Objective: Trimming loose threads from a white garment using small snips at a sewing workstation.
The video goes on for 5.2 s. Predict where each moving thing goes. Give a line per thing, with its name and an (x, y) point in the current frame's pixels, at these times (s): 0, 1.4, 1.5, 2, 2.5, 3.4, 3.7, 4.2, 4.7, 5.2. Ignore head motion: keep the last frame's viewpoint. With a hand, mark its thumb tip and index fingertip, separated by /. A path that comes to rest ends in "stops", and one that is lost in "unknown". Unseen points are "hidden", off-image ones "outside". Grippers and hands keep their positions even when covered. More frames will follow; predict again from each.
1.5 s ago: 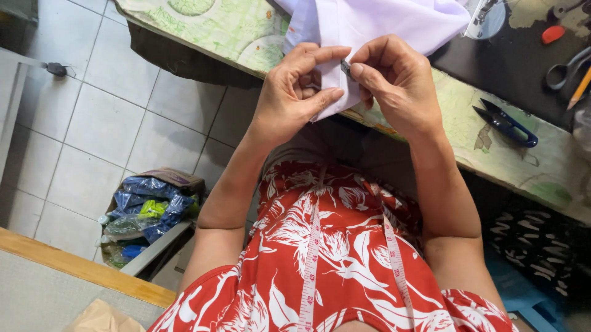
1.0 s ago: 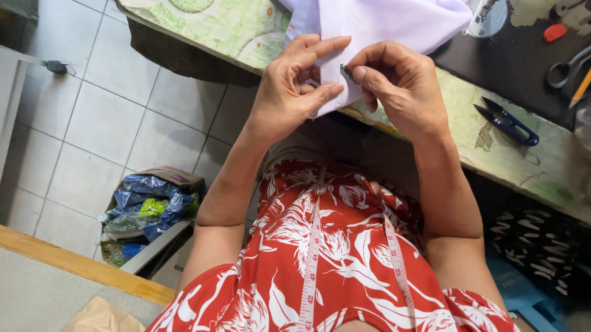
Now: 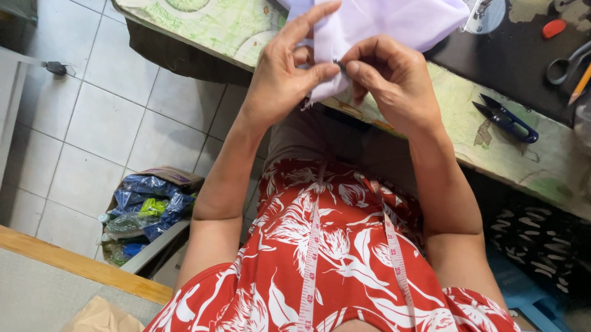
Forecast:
small razor blade: (340, 65) (346, 51) (345, 55) (342, 66) (337, 71) (330, 74) (330, 80) (322, 80) (318, 79) (327, 83)
left hand: (340, 69)/(333, 6) (334, 82)/(343, 30) (335, 84)/(344, 31) (337, 83)/(342, 31) (334, 82)/(340, 24) (324, 80)/(334, 12) (324, 78)/(332, 11) (315, 65)/(321, 7) (310, 81)/(326, 47) (313, 79)/(332, 45)
right hand: (348, 64)/(348, 63) (354, 52)/(351, 49) (353, 54)/(351, 52) (348, 62)/(348, 61) (343, 69)/(344, 66) (335, 73)/(336, 72) (335, 78)/(335, 77) (328, 78)/(327, 76) (326, 75)/(327, 75) (335, 81)/(334, 79)

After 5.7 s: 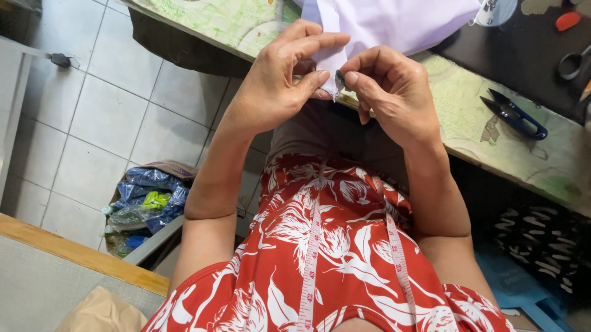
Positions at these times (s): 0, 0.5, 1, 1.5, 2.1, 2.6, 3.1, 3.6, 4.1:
white garment: (386, 23) (383, 33) (381, 37) (381, 40) (379, 39) (375, 47) (361, 50) (357, 56) (355, 45)
small razor blade: (340, 78) (346, 85) (368, 88) hidden hidden hidden hidden hidden (529, 84)
left hand: (324, 73)/(348, 39) (328, 80)/(347, 43) (328, 76)/(342, 46) (347, 77)/(349, 71) (341, 86)/(344, 88) (332, 93)/(317, 72) (311, 90)/(308, 87) (305, 137)/(303, 138) (288, 101)/(289, 90)
right hand: (346, 73)/(346, 73) (352, 83)/(351, 82) (369, 84)/(371, 81) (354, 85)/(359, 84) (366, 73)/(371, 81) (356, 91)/(363, 96) (345, 104)/(352, 110) (492, 88)/(486, 76) (432, 83)/(434, 77)

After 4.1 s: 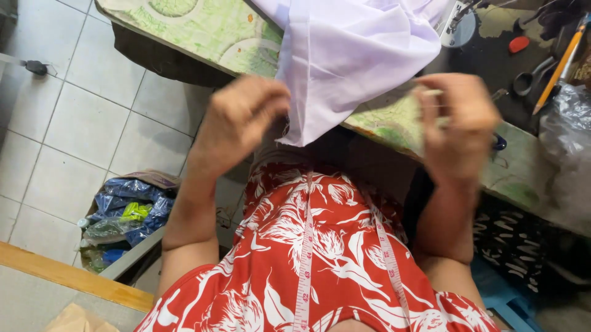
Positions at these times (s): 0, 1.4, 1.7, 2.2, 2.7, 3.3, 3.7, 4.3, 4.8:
white garment: (351, 55) (402, 43) (398, 50) (388, 81) (404, 81) (407, 81) (410, 84) (400, 83) (397, 81)
left hand: (289, 106)/(290, 95) (358, 59)/(371, 41) (371, 65)/(376, 52) (361, 132)/(351, 132) (381, 119)/(356, 102) (394, 65)/(400, 65) (392, 64)/(404, 64) (380, 63)/(403, 60) (389, 68)/(383, 67)
right hand: (420, 91)/(421, 85) (456, 85)/(469, 80) (462, 113)/(459, 113) (413, 151)/(417, 158) (426, 168)/(443, 153) (454, 120)/(456, 118) (444, 124)/(456, 122) (442, 129)/(448, 120) (433, 134)/(445, 124)

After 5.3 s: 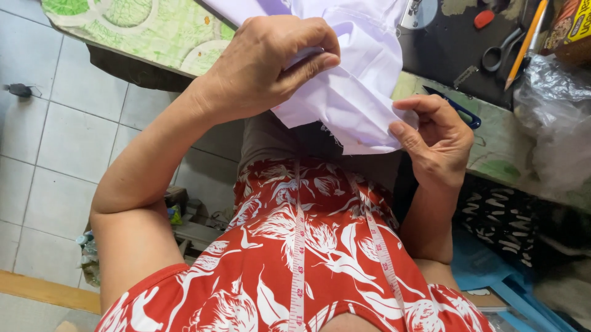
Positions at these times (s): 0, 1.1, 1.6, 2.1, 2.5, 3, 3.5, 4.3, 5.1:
white garment: (354, 76) (366, 72) (366, 72) (367, 76) (353, 76) (354, 76) (335, 65) (314, 22) outside
left hand: (336, 59)/(330, 56) (344, 106)/(342, 83) (311, 95)/(335, 82) (353, 81)/(349, 78) (347, 55)/(352, 56) (327, 53)/(342, 45) (295, 19)/(299, 16) (306, 66)/(320, 56) outside
right hand: (393, 122)/(401, 105) (406, 114)/(399, 113) (379, 138)/(392, 112) (388, 120)/(395, 111) (396, 127)/(399, 115) (399, 137)/(419, 110) (370, 138)/(388, 113) (388, 26)/(372, 17) outside

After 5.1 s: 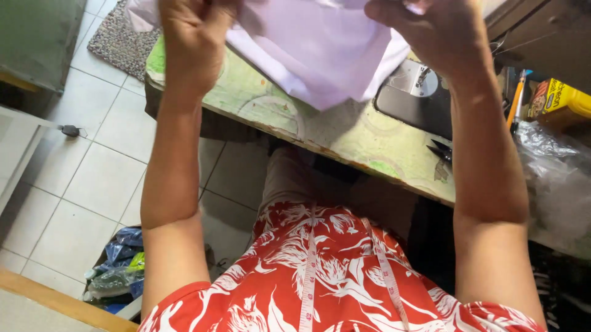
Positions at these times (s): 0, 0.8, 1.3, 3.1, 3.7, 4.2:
white garment: (309, 46) (319, 52) (320, 49) (265, 17) (238, 9) outside
left hand: outside (275, 51)/(267, 37) (280, 54)/(267, 49) unknown
right hand: (371, 9)/outside (371, 47)/(377, 42) (374, 46)/(382, 42) (351, 14)/outside outside outside

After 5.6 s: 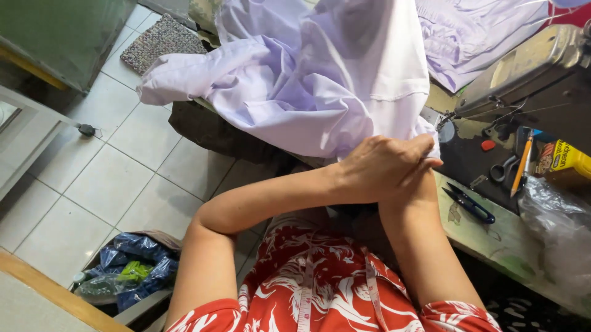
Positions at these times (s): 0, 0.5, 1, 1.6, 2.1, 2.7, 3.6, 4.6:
white garment: (309, 78) (312, 80) (328, 86) (346, 94) (328, 112) (324, 103) (315, 107) (313, 109)
right hand: (370, 104)/(367, 86) (420, 107)/(418, 82) (506, 170)/(518, 155) (474, 125)/(488, 129) (445, 170)/(458, 161) (430, 167)/(440, 152) (425, 153)/(430, 149) (413, 155)/(416, 154)

